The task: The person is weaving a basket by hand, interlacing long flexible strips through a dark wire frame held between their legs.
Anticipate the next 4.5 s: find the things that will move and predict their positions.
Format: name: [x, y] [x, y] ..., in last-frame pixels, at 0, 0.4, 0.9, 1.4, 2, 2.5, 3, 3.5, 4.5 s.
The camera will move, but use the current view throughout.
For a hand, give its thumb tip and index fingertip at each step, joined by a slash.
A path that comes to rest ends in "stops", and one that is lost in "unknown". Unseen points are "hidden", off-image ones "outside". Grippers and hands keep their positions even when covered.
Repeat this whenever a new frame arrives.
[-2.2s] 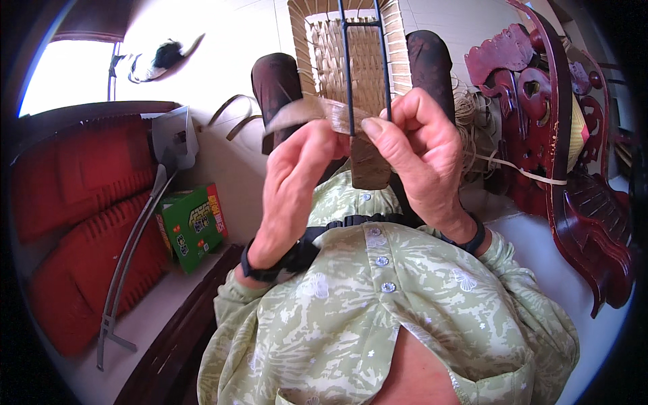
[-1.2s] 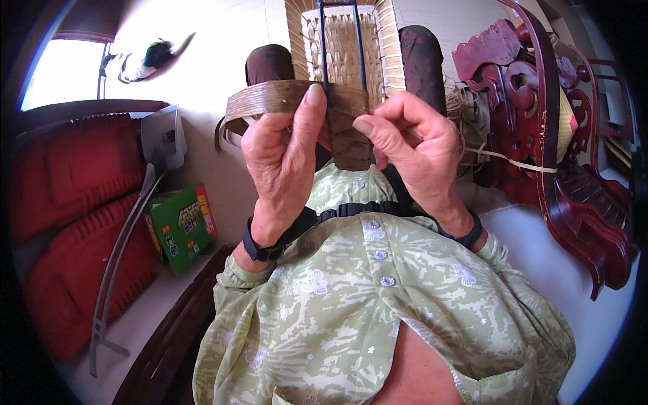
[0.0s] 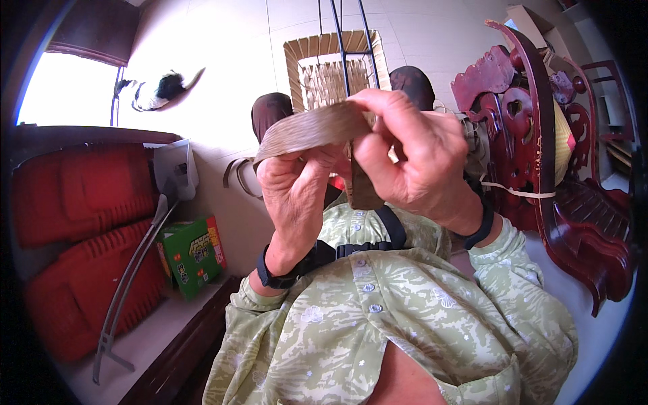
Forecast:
dark wire frame with partly woven end: [360, 101] [359, 106] [350, 118] [359, 119] [342, 130] [350, 131] [326, 133] [337, 134] [345, 136]
long flat brown weaving strip: [304, 128] [315, 103] [301, 104] [310, 107] [435, 136] [381, 107] [425, 130] [413, 97] [411, 142]
left hand: [329, 139]/[335, 132] [354, 120]/[360, 128] [357, 144]/[361, 149] [370, 152]/[379, 142] [352, 163]/[363, 166] [353, 164]/[367, 166] [333, 167]/[342, 172] [334, 175]/[344, 161] [354, 163]/[367, 160]
right hand: [371, 122]/[362, 98] [379, 98]/[380, 84] [368, 128]/[344, 122] [374, 133]/[352, 128] [567, 118]/[547, 131] [417, 117]/[408, 105] [514, 148]/[521, 153] [383, 165]/[373, 159] [492, 99]/[499, 102]

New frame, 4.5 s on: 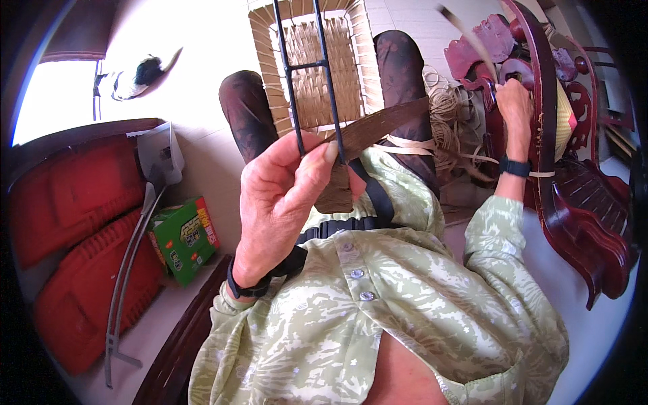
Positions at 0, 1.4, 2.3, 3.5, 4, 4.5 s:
dark wire frame with partly woven end: [316, 116] [319, 111] [327, 102] [316, 101] [322, 96] [326, 104]
long flat brown weaving strip: [400, 115] [349, 147] [364, 82] [248, 97] [160, 147] [297, 96]
left hand: [327, 148]/[344, 142] [295, 138]/[295, 123] [325, 119]/[331, 95] [180, 105]/[229, 79] [92, 179]/[94, 169] [281, 106]/[294, 75]
right hand: [492, 70]/[498, 74] [343, 217]/[351, 208] [338, 136]/[349, 146] [322, 137]/[332, 138] [325, 126]/[343, 136] [331, 136]/[341, 151]

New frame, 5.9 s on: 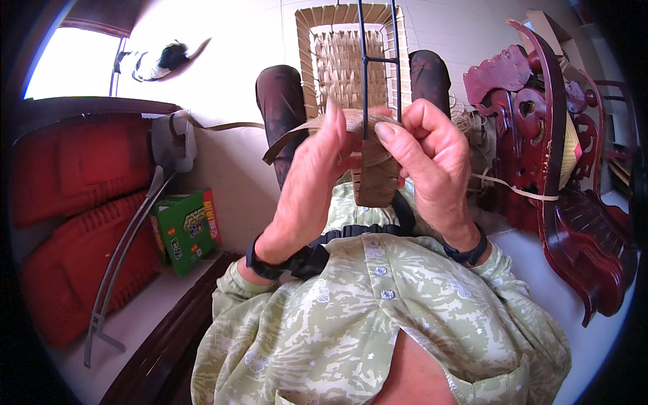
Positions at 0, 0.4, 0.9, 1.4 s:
dark wire frame with partly woven end: [381, 106] [368, 100] [391, 97] [392, 90]
long flat brown weaving strip: [294, 134] [286, 110] [332, 102] [353, 75]
left hand: [326, 115]/[376, 131] [342, 111]/[345, 109] [374, 149]/[376, 138] [385, 95]/[394, 80]
right hand: [384, 127]/[398, 141] [426, 89]/[411, 107] [375, 126]/[376, 93] [410, 81]/[413, 49]

